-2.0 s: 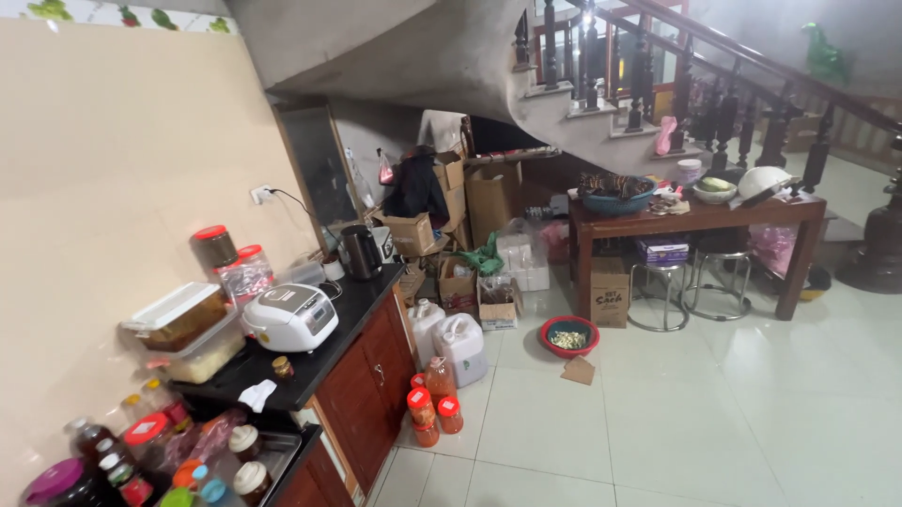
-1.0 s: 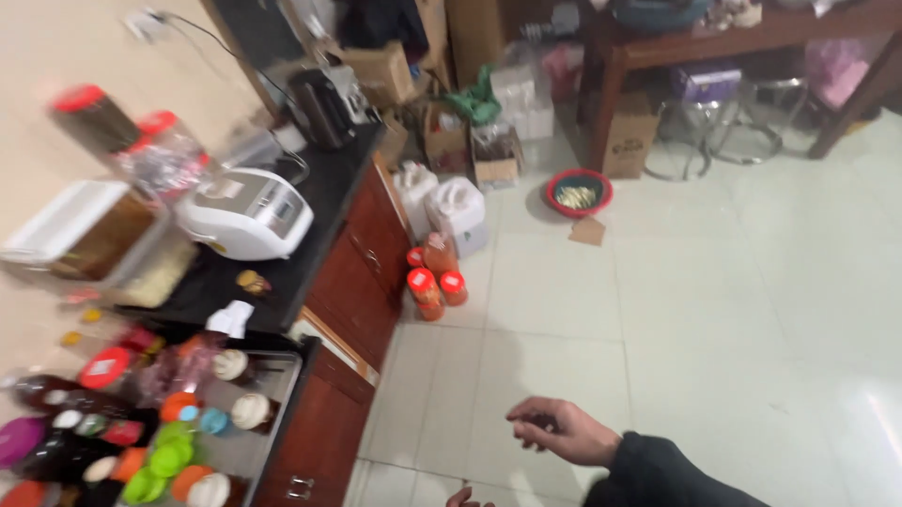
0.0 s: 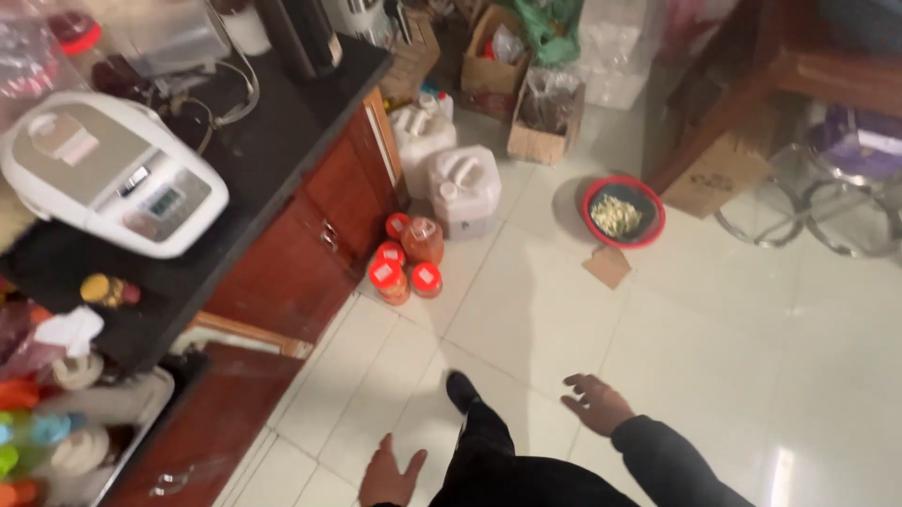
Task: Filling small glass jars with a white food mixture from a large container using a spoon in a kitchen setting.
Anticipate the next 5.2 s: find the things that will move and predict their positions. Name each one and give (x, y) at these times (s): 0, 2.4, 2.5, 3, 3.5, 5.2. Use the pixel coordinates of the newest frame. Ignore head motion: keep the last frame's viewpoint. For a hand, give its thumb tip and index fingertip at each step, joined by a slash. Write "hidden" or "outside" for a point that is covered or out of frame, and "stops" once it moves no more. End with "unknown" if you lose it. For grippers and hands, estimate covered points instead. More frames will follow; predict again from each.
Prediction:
white-lidded container of brown food: hidden outside outside (232, 106) (216, 109) hidden
left hand: (425, 447)/(385, 431) outside outside (41, 387)/(25, 365) outside outside
right hand: (562, 398)/(563, 384) outside outside (248, 131)/(256, 120) (224, 148)/(259, 170) outside

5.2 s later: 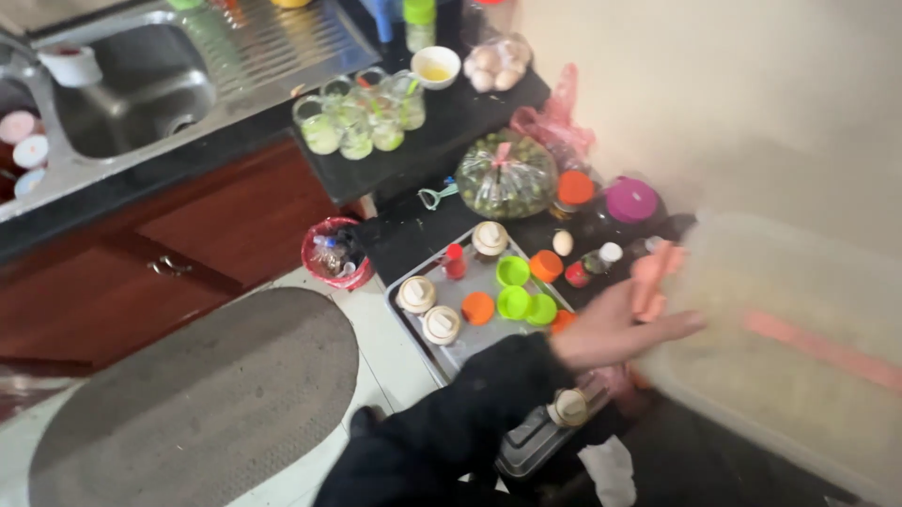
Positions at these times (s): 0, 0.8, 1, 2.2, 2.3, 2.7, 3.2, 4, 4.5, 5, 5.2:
clear food container with pink latches: (796, 363) (134, 183) (103, 120) (268, 2) (272, 9) (270, 5) (275, 12) stops
clear lid with pink handle: (817, 349) (149, 182) (125, 127) (282, 6) (284, 13) outside outside outside stops
pale green plastic spoon: hidden hidden hidden hidden hidden hidden hidden hidden (333, 96) (324, 68) (317, 60)
left hand: (696, 326)/(650, 266) (15, 217)/(31, 208) outside outside/(211, 9) outside/(215, 16) outside/(210, 12) (157, 47)/(181, 63) (183, 62)/(189, 66) (302, 100)/(300, 99) (287, 72)/(288, 67) (273, 59)/(271, 55)
right hand: (866, 360)/(887, 403) (192, 106)/(217, 103) (160, 46)/(185, 45) (201, 27)/outside (205, 33)/(209, 7) outside outside outside (326, 93)/(337, 103) (324, 74)/(327, 75) (317, 71)/(317, 68)

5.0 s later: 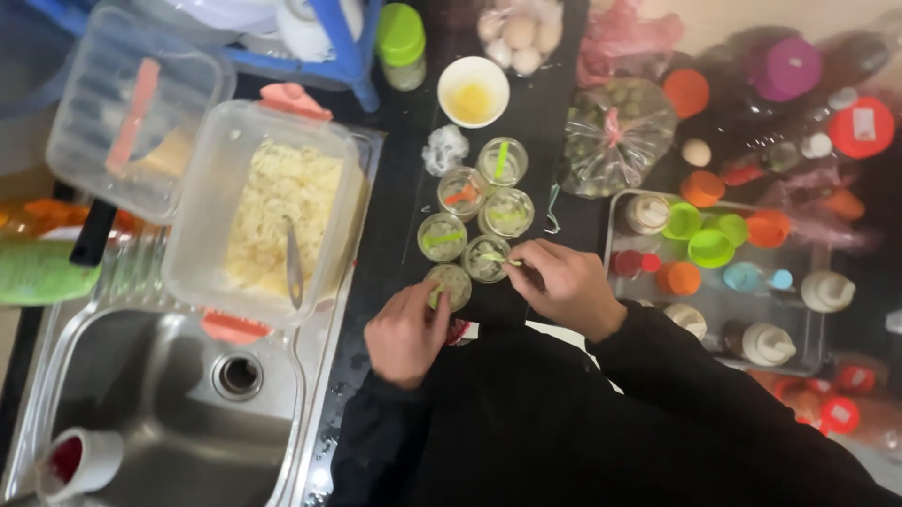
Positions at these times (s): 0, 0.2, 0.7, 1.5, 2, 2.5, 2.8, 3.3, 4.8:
green plastic spoon: (435, 297) (449, 301) (445, 299) (452, 286) (500, 291) (518, 283) (559, 256) (531, 233) (528, 131)
pale green plastic spoon: (499, 259) (500, 268) (503, 273) (504, 262) (517, 258) (532, 254) (541, 251) (510, 232) (527, 137)
green plastic cup: (681, 221) (681, 221) (681, 221) (681, 221) (681, 221) (681, 221) (681, 221) (681, 221) (530, 127)
green plastic cup: (710, 248) (710, 248) (710, 248) (710, 248) (710, 248) (710, 248) (710, 248) (701, 238) (560, 105)
left hand: (444, 294)/(437, 288) (440, 307)/(433, 305) (436, 318)/(430, 313) (451, 305)/(448, 299) (512, 291)/(512, 279) (551, 289)/(557, 265) (573, 246)/(575, 232) (540, 224)/(539, 211) (559, 128)/(550, 102)
right hand: (510, 266)/(515, 265) (523, 280)/(524, 279) (538, 290)/(539, 284) (537, 286)/(540, 279) (520, 285)/(517, 276) (569, 288)/(577, 272) (614, 212)/(606, 208) (682, 243)/(683, 239) (540, 147)/(549, 119)

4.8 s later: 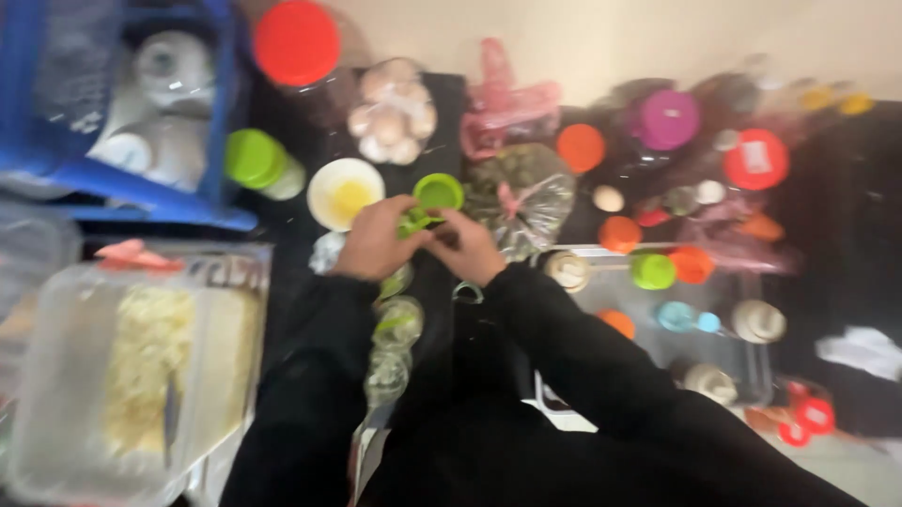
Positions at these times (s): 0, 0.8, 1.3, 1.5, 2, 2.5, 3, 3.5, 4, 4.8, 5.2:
green plastic spoon: (331, 358) (331, 358) (331, 358) (321, 363) (292, 379) (372, 237) (398, 238) stops
orange plastic spoon: (342, 313) (342, 313) (333, 315) (333, 310) (329, 323) (424, 215) (410, 221) (416, 220) stops
green plastic spoon: (382, 265) (382, 265) (382, 265) (382, 265) (382, 265) (382, 265) (382, 265) (387, 252) (399, 278) (447, 206) (416, 229)
green plastic spoon: (397, 324) (397, 324) (397, 324) (397, 324) (397, 324) (397, 324) (397, 324) (397, 324) (372, 332) (407, 259) (419, 235)
left hand: (426, 232)/(415, 204) (236, 505)/(232, 490) (284, 437)/(277, 431) (344, 363)/(328, 358) (308, 403)/(306, 401) (384, 254)/(380, 258) (365, 279)/(351, 275) (361, 305)/(351, 312) (349, 342)/(328, 369) (438, 229)/(423, 228) (213, 433)/(207, 438)
right hand: (420, 243)/(425, 214) (407, 255)/(414, 243) (335, 333)/(341, 324) (326, 318)/(340, 313) (332, 346)/(329, 336) (441, 213)/(447, 212) (430, 247)/(434, 234) (381, 258)/(394, 242) (427, 285)/(422, 278) (434, 211)/(434, 194) (462, 273)/(459, 256)

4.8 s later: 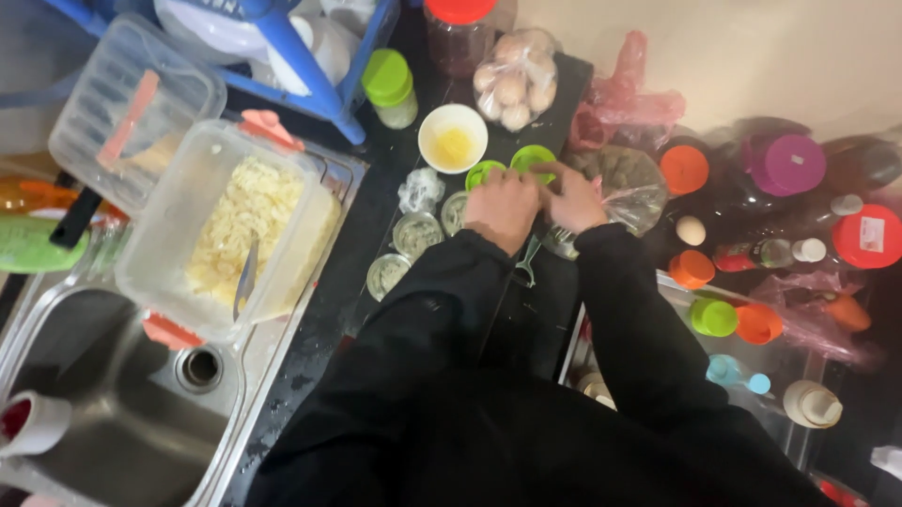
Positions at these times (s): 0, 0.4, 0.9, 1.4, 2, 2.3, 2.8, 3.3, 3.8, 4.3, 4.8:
metal ladle: (245, 277) (245, 277) (245, 277) (245, 277) (191, 203) (210, 194) (196, 196) (208, 184) (137, 267) (212, 212) (231, 195)
small glass jar: (393, 328) (393, 328) (394, 324) (327, 378) (231, 433) (228, 420) (176, 417) (182, 280) (191, 244) (146, 287) (136, 295)
green plastic spoon: (544, 179) (508, 191) (508, 191) hidden hidden hidden hidden hidden hidden hidden hidden
green plastic spoon: (491, 216) (504, 201) (504, 201) hidden hidden hidden hidden hidden hidden hidden hidden
left hand: (532, 195)/(519, 188) (296, 293)/(289, 297) (412, 346)/(362, 299) (322, 397)/(277, 358) (218, 453)/(163, 419) (219, 439)/(158, 411) (176, 435)/(84, 420) (195, 308)/(112, 279) (198, 265)/(140, 246) (155, 302)/(69, 275) (140, 308)/(52, 282)
right hand: (531, 179)/(534, 165) (547, 237)/(548, 222) (457, 260)/(455, 241) (206, 278)/(200, 272) (171, 219)/(194, 204) (186, 194)/(210, 186) (174, 171)/(195, 166) (224, 177)/(225, 162) (214, 353)/(191, 347) (213, 217)/(212, 210) (234, 168)/(231, 166)

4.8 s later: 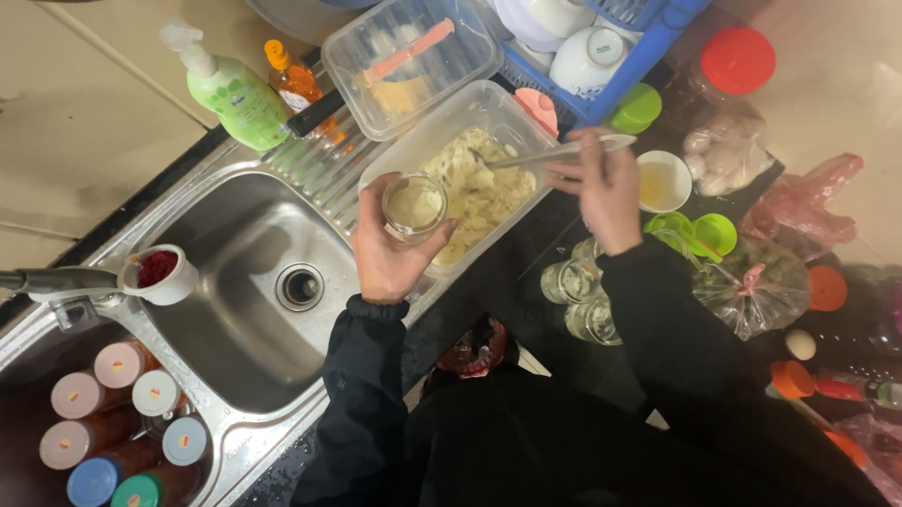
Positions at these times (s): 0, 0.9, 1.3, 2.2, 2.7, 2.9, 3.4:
metal ladle: (538, 156) (519, 204) (553, 167) hidden hidden (447, 238) (487, 157)
small glass jar: (414, 206) (460, 184) (456, 197) (438, 197) (425, 199) (410, 193) (380, 205)
left hand: (453, 221)/(393, 167) (490, 209)/(440, 176) (488, 219)/(439, 158) (469, 219)/(398, 157) (463, 218)/(377, 157) (456, 214)/(386, 145) (427, 214)/(333, 151)
right hand: (591, 138)/(573, 134) (576, 278)/(555, 277) (614, 225)/(599, 210) (425, 214)/(427, 200) (471, 171)/(472, 165) (464, 226)/(461, 217) (478, 163)/(502, 185)

